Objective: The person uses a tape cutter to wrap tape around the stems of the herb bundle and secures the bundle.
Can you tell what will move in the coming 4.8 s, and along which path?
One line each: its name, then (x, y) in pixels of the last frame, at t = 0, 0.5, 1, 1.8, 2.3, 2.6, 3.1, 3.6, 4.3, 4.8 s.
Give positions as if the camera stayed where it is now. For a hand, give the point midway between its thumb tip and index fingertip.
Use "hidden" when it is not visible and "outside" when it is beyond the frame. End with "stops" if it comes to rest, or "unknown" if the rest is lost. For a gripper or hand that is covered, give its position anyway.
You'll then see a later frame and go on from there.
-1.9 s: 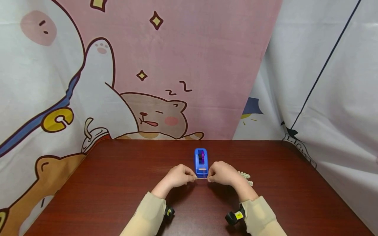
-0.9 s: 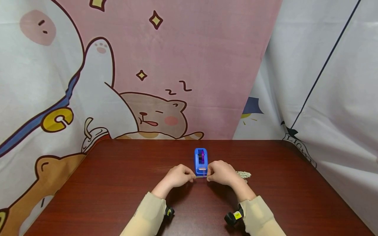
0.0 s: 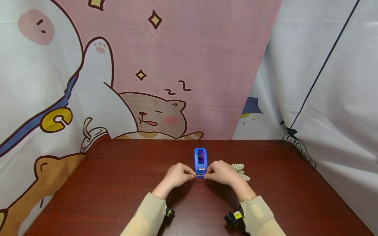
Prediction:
left hand: (199, 177) (198, 176) (198, 178) (198, 178) (196, 173) (195, 162) (200, 153) stops

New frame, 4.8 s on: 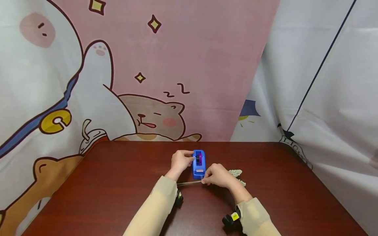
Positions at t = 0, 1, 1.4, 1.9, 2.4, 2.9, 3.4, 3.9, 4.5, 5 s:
dried herb bundle with pale flower heads: (201, 182) (203, 174) (203, 171) (204, 171) (203, 171) (203, 170) (203, 168) stops
left hand: (199, 155) (194, 172) (195, 172) (194, 171) (194, 171) stops
right hand: (208, 184) (210, 176) (212, 173) (212, 170) (210, 171) (210, 172) (210, 172) (209, 167) stops

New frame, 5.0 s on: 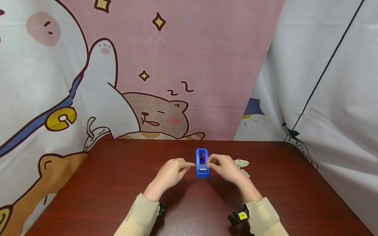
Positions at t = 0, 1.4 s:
dried herb bundle with pale flower heads: (205, 165) (208, 187)
left hand: (196, 167) (187, 188)
right hand: (212, 165) (215, 188)

